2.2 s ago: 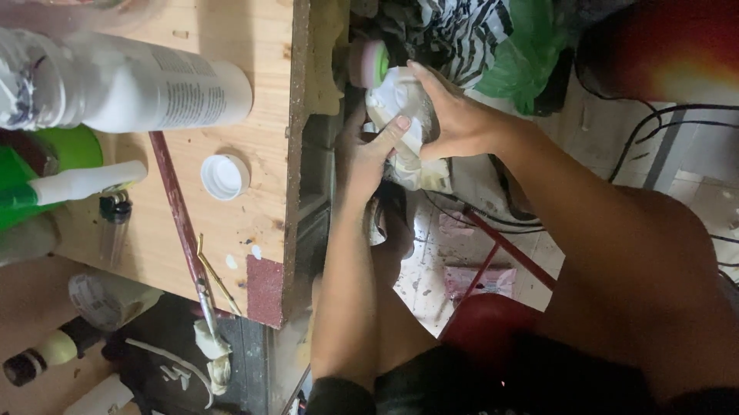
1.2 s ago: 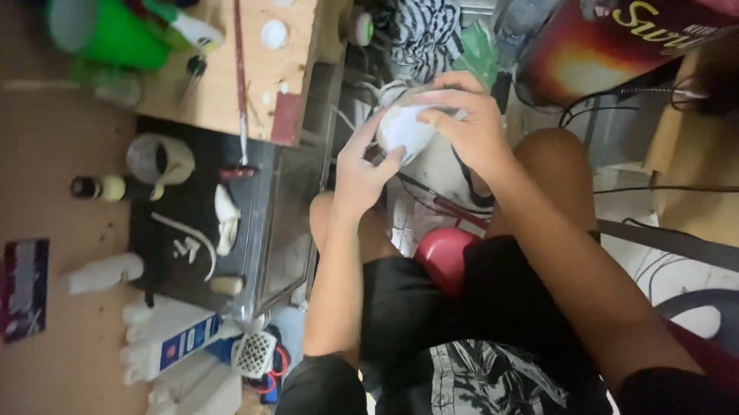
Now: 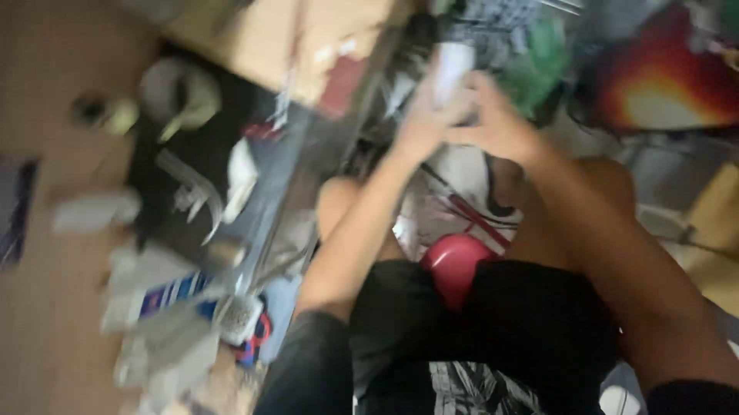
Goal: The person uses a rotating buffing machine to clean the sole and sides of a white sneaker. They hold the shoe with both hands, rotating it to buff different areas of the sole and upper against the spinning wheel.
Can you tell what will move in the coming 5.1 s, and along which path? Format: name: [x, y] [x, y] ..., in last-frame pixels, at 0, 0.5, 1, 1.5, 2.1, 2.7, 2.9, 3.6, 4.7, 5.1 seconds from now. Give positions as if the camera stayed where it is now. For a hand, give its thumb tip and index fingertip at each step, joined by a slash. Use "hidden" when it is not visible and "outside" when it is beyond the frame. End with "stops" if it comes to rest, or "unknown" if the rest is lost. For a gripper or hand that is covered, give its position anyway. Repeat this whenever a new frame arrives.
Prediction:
white sneaker: [450, 81] [443, 56] [440, 55] [439, 60] [440, 58] [432, 61] [430, 51] [445, 59] [434, 52] [435, 50]
left hand: [471, 98]/[441, 51] [443, 46]/[436, 19] [441, 18]/[439, 20] [437, 17]/[431, 17] [443, 16]/[439, 13] [434, 22]/[424, 17] [436, 31]/[424, 17] [435, 37]/[427, 25] [427, 27]/[420, 21] [428, 28]/[422, 19]
right hand: [446, 138]/[456, 86] [424, 83]/[461, 20] [421, 58]/[447, 13] [417, 60]/[443, 19] [420, 59]/[447, 17] [409, 64]/[440, 20] [409, 71]/[442, 20] [430, 59]/[455, 17] [418, 48]/[449, 13] [419, 46]/[452, 10]

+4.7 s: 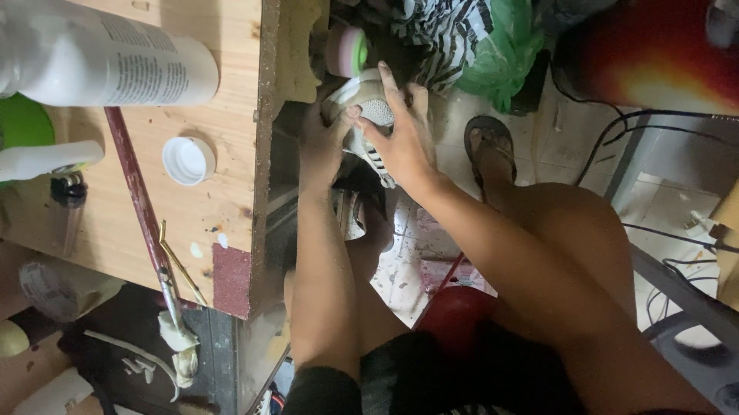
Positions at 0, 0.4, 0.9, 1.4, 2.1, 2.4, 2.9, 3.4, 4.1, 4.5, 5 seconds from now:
white sneaker: [375, 121] [376, 121] [385, 121] [386, 116] [437, 125] [458, 167] [430, 108] [413, 73] [411, 69] [415, 68] [410, 74]
left hand: [355, 105]/[348, 84] [356, 108]/[349, 84] [363, 101]/[349, 76] [381, 108]/[367, 95] [383, 144]/[372, 108] [412, 168]/[414, 136] [389, 141]/[387, 137] [374, 96]/[385, 83] [366, 109]/[371, 94] [375, 101]/[379, 85] [374, 110]/[376, 97]
right hand: [355, 117]/[383, 65] [355, 117]/[385, 64] [360, 111]/[393, 59] [380, 143]/[411, 61] [475, 119]/[444, 44] [470, 151]/[430, 126] [449, 100]/[437, 115] [422, 63]/[412, 63] [409, 59]/[396, 67] [415, 57]/[406, 63] [418, 62]/[403, 70]

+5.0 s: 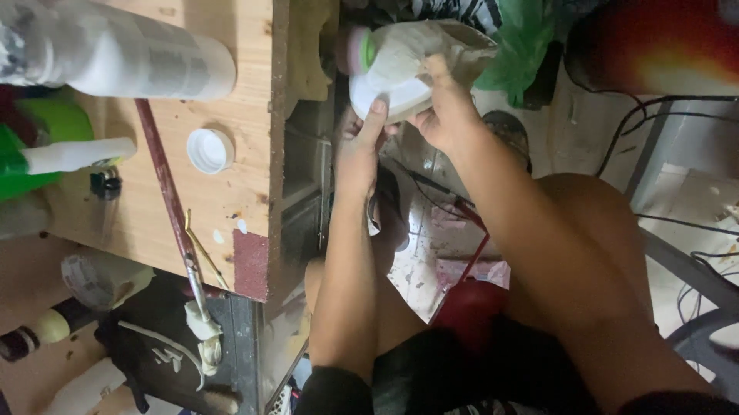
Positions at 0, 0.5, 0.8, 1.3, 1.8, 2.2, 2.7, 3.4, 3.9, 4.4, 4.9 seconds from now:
white sneaker: [416, 69] [409, 78] [411, 79] [405, 81] [408, 80] [403, 89] [405, 83] [405, 85] [398, 97] stops
left hand: [381, 105]/[383, 94] [377, 133]/[380, 116] [384, 129]/[382, 111] [390, 135]/[380, 121] [388, 140]/[383, 131] [388, 155]/[392, 164] [391, 145]/[389, 129] [398, 140]/[386, 127] [393, 155]/[383, 140] [398, 157]/[384, 140] [397, 161]/[384, 143]
right hand: [423, 58]/[410, 67] [412, 77]/[402, 82] [415, 82]/[398, 80] [415, 82]/[407, 89] [418, 79]/[408, 86] [415, 88]/[396, 93] [417, 80]/[396, 86] [413, 78]/[401, 85] [407, 91]/[397, 101] stops

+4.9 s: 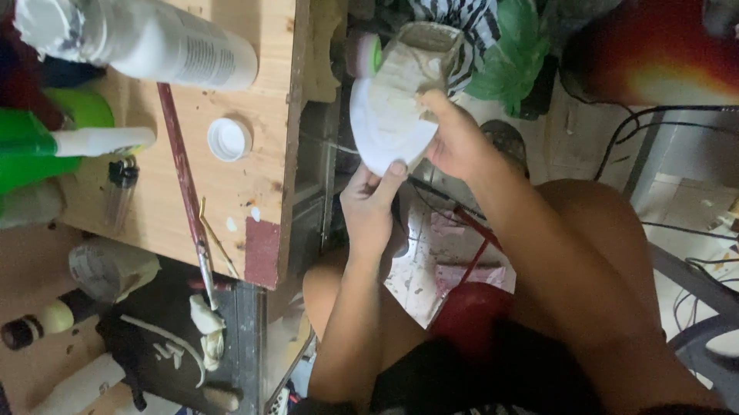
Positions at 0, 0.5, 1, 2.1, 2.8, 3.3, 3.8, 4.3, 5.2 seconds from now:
white sneaker: [403, 98] [409, 104] [421, 71] [407, 90] [399, 94] [404, 92] [403, 94] [410, 110] [416, 88]
left hand: [406, 157]/[392, 142] [393, 148]/[376, 134] [390, 99]/[395, 91] [387, 145]/[377, 134] [391, 158]/[375, 139] [396, 149]/[377, 129] [405, 160]/[373, 139] [391, 182]/[362, 151] [383, 104]/[390, 105]
right hand: [413, 95]/[399, 101] [420, 105]/[406, 107] [422, 63]/[411, 65] [408, 88]/[393, 90] [408, 96]/[391, 97] [414, 88]/[392, 96] [404, 89]/[396, 91] [407, 107]/[387, 97] [437, 41]/[416, 60]

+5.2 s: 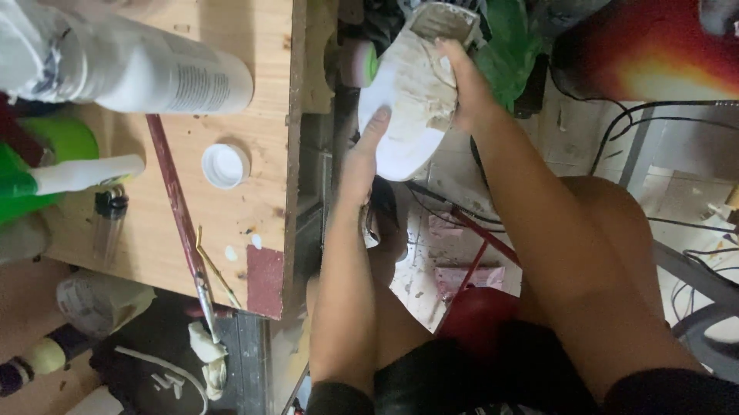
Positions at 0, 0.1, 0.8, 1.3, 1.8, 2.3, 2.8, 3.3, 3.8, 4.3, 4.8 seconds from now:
white sneaker: [416, 90] [415, 85] [410, 92] [409, 99] [394, 105] [399, 105] [391, 122] [393, 124] [397, 116] [401, 111] [386, 144]
left hand: [385, 110]/[389, 109] [385, 105]/[393, 100] [389, 127]/[385, 131] [386, 134]/[376, 146] [372, 148]/[363, 143] [377, 145]/[372, 139] [366, 179]/[353, 163] [371, 178]/[355, 161] [372, 167]/[363, 149] [373, 168]/[364, 148] [352, 211]/[348, 182]
right hand: [436, 41]/[413, 61] [436, 37]/[412, 55] [428, 47]/[412, 53] [426, 48]/[404, 57] [417, 57]/[416, 37] [426, 55]/[434, 28] [409, 69]/[421, 41] [416, 76]/[424, 46] [421, 64]/[422, 40] [425, 66]/[452, 31] [407, 111]/[441, 68]

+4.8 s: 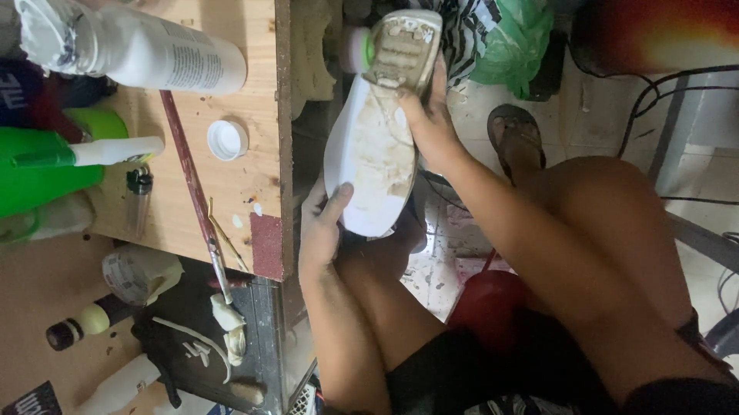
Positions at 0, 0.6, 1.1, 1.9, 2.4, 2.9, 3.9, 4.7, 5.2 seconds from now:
white sneaker: [381, 124] [381, 119] [381, 147] [412, 136] [409, 123] [397, 114] [398, 153] [425, 158] [442, 159]
left hand: [348, 187]/[348, 164] [349, 177]/[350, 159] [354, 217]/[347, 185] [376, 150]/[371, 125] [392, 114]/[377, 67] [380, 104]/[384, 62] [379, 154]/[375, 96] [446, 206]/[416, 149] [448, 198]/[373, 127]
right hand: [399, 92]/[434, 50] [403, 81]/[437, 49] [409, 110]/[440, 74] [428, 72]/[415, 66] [417, 63]/[403, 65] [410, 46]/[403, 50] [403, 85]/[384, 88] [443, 115]/[405, 119] [460, 114]/[437, 92]

